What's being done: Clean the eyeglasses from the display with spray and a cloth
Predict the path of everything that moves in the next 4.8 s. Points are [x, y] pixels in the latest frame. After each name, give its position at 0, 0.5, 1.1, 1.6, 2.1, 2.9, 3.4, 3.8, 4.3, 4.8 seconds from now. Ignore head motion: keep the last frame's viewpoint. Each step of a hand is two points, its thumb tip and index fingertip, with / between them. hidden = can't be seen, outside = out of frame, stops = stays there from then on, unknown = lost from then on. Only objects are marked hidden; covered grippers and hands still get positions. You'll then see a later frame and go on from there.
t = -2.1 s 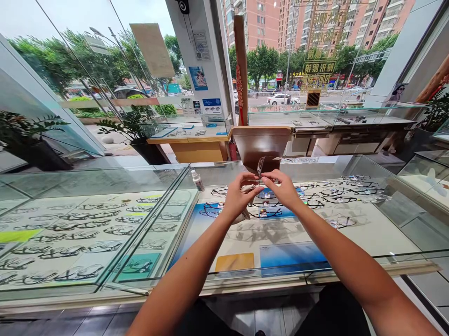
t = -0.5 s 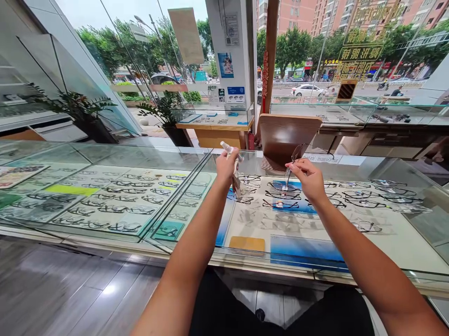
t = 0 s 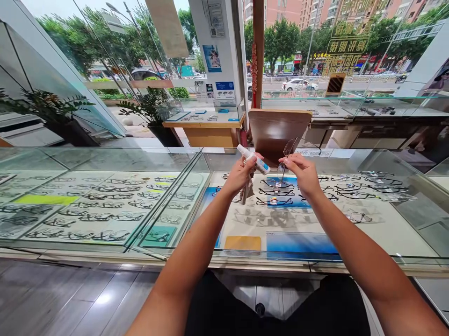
small white spray bottle: [253, 160] [252, 164] [253, 166] [262, 173] [213, 151] [215, 159] [214, 155] [213, 151] [203, 152] [209, 164]
beige cleaning cloth: [246, 189] [250, 189] [254, 192] [255, 197] [227, 177] hidden hidden [212, 180] [200, 182] [193, 184]
thin dark-rimmed eyeglasses: [290, 156] [281, 162] [272, 172] [280, 161] stops
left hand: [258, 155]/[261, 158] [252, 155]/[257, 171] [261, 161]/[258, 173] [271, 171]/[264, 179] [222, 153]/[219, 154] [220, 165]/[216, 164] unknown
right hand: [283, 160]/[280, 160] [277, 167]/[272, 170] [268, 178]/[263, 182] [278, 166]/[271, 168] [280, 164]/[274, 166] [279, 165]/[274, 168] [281, 163]/[275, 166] [282, 163]/[277, 166] [278, 166]/[273, 169] [279, 166]/[274, 170]

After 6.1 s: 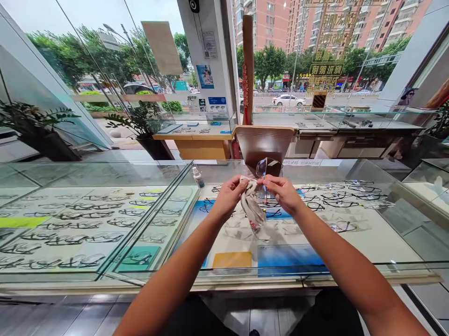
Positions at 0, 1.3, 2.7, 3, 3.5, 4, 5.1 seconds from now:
beige cleaning cloth: [252, 205] [255, 206] [259, 215] [263, 207] [259, 210] [263, 210] [250, 200]
thin dark-rimmed eyeglasses: [264, 177] [268, 173] [259, 177] [265, 174] [260, 176] [260, 176] [254, 186]
left hand: [252, 180]/[253, 181] [255, 200]/[254, 195] [263, 195]/[249, 187] [261, 193]/[263, 190] [266, 198]/[264, 189] [258, 192]/[258, 202] [245, 179]/[249, 187]
right hand: [263, 182]/[258, 182] [269, 178]/[265, 181] [263, 184]/[254, 186] [267, 179]/[260, 180] [262, 183]/[255, 184] [262, 183]/[255, 184] [257, 193]/[258, 198]

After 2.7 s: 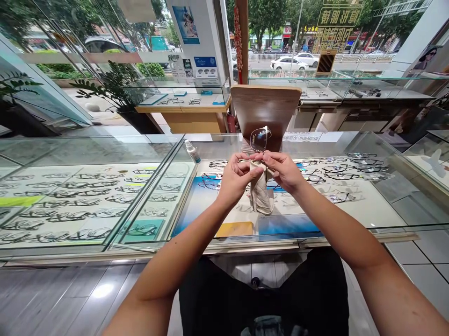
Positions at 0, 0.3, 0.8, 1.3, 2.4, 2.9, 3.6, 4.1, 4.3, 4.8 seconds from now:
beige cleaning cloth: [260, 189] [263, 181] [260, 184] [263, 184] [249, 175] [248, 171] [253, 178] [250, 188] [253, 190] [253, 185]
thin dark-rimmed eyeglasses: [260, 149] [265, 146] [260, 149] [260, 149] [254, 160] [252, 160] [256, 160] [255, 169] [257, 171] [256, 167]
left hand: [264, 169]/[248, 161] [262, 167]/[263, 164] [267, 171]/[264, 163] [259, 165]/[257, 177] [243, 153]/[248, 161] [257, 169]/[252, 160] [256, 169]/[255, 160] [254, 162]/[248, 167] [246, 157]/[249, 168] [257, 164]/[252, 163]
right hand: [263, 157]/[254, 159] [269, 151]/[260, 153] [263, 156]/[254, 157] [262, 156]/[254, 158] [257, 167]/[258, 172] [257, 167]/[258, 174] [261, 164]/[262, 172] [254, 177]/[251, 181] [256, 175]/[256, 180] [255, 173]/[254, 180]

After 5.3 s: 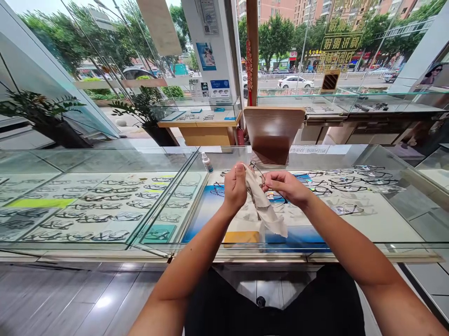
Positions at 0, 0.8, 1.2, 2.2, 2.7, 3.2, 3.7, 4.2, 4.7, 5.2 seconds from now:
beige cleaning cloth: [262, 203] [230, 166] [234, 163] [222, 154] [223, 155] [227, 158] [230, 161] stops
thin dark-rimmed eyeglasses: [264, 181] [297, 128] [293, 130] [271, 88] [274, 92] [272, 89] [273, 91] [276, 94] [276, 93] [277, 88]
left hand: [240, 163]/[249, 176] [281, 152]/[271, 86] [282, 150]/[273, 106] [255, 118]/[239, 78] [259, 122]/[244, 86] unknown
right hand: [265, 183]/[268, 190] [298, 120]/[303, 139] [294, 121]/[298, 140] [323, 102]/[325, 109] [320, 100]/[323, 103] [298, 114]/[315, 80] [297, 114]/[309, 81] [297, 113]/[305, 90] [298, 113]/[307, 87] [301, 106]/[319, 76]

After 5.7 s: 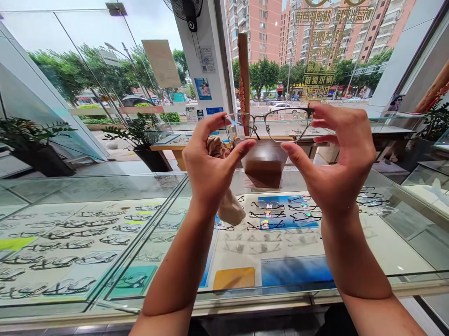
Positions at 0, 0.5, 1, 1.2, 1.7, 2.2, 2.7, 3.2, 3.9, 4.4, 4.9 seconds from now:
beige cleaning cloth: [227, 194] [224, 182] [227, 185] [227, 186] [231, 188] [232, 190] [232, 191] [230, 192] [234, 215] [237, 210] hidden
thin dark-rimmed eyeglasses: [262, 123] [264, 125] [269, 129] [271, 130] [272, 134] [274, 136] [274, 135] [272, 132] [287, 126] [271, 133] [256, 160]
left hand: [257, 147]/[231, 113] [255, 146]/[221, 113] [260, 148]/[226, 116] [263, 150]/[227, 116] [267, 154]/[224, 114] [267, 155]/[233, 127] [265, 153]/[234, 127] [267, 149]/[234, 126] [265, 138]/[267, 159] [265, 139]/[273, 174] unknown
right hand: [287, 147]/[307, 107] [315, 127]/[303, 109] [319, 126]/[305, 112] [317, 128]/[304, 112] [318, 128]/[303, 117] [314, 121]/[304, 122] [311, 122]/[301, 120] [314, 120]/[302, 120] [281, 144]/[279, 141] [276, 149]/[274, 149] [263, 171]/[265, 172]

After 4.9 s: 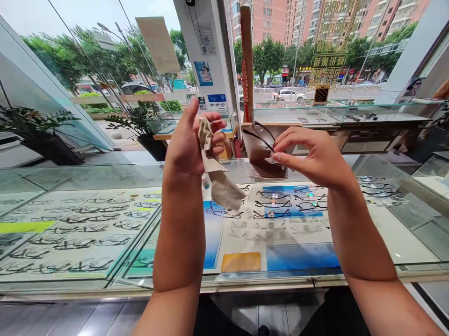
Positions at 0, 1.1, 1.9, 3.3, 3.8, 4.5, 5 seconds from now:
beige cleaning cloth: hidden [213, 199] [204, 231] [244, 204] [242, 210] [244, 206] [242, 211]
thin dark-rimmed eyeglasses: [265, 147] [273, 191] [275, 195] [275, 195] [275, 195] [275, 195] hidden
thin-framed eyeglasses with tag: [224, 214] [224, 214] [224, 214] [263, 183] [271, 178] [271, 175] [264, 179]
right hand: [272, 158]/[274, 160] [275, 190]/[277, 190] [270, 196]/[274, 198] [264, 189]/[268, 192] [282, 175]/[282, 172] [280, 185]/[281, 168] [266, 192]/[263, 181]

